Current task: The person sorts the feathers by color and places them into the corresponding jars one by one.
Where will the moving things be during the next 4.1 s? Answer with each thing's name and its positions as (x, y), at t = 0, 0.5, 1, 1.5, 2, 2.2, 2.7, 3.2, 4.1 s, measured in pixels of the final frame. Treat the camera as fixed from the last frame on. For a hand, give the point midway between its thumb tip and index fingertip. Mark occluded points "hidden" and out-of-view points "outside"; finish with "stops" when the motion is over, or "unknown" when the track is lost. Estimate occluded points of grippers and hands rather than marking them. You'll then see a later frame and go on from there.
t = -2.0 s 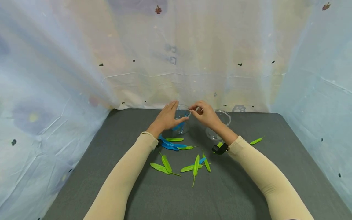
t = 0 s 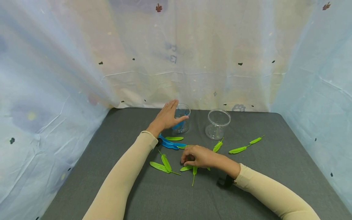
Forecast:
right hand: (181, 166) (182, 170) (186, 169) (183, 169) (183, 168) (183, 170) (185, 174) (182, 163) (195, 136)

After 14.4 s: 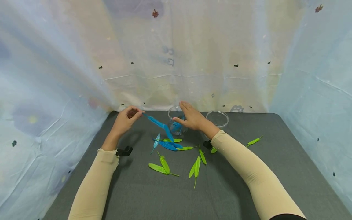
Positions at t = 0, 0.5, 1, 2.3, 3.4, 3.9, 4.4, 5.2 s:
blue feather: (155, 122) (155, 112) (162, 107) (175, 114) (177, 126) hidden hidden hidden
left hand: (139, 113) (137, 105) (145, 100) (166, 106) (165, 111) (159, 118) (155, 130) (153, 144)

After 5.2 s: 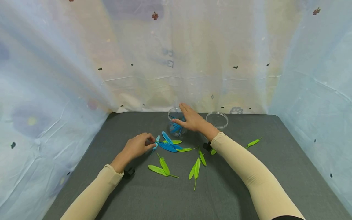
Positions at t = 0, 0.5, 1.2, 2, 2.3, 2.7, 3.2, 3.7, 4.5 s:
light blue feather: (157, 142) (157, 142) (157, 142) (157, 144) (157, 144) (155, 142) (157, 135) (154, 127) (161, 112)
left hand: (152, 145) (148, 154) (147, 157) (146, 156) (146, 154) (143, 147) (143, 136) (140, 125) (147, 110)

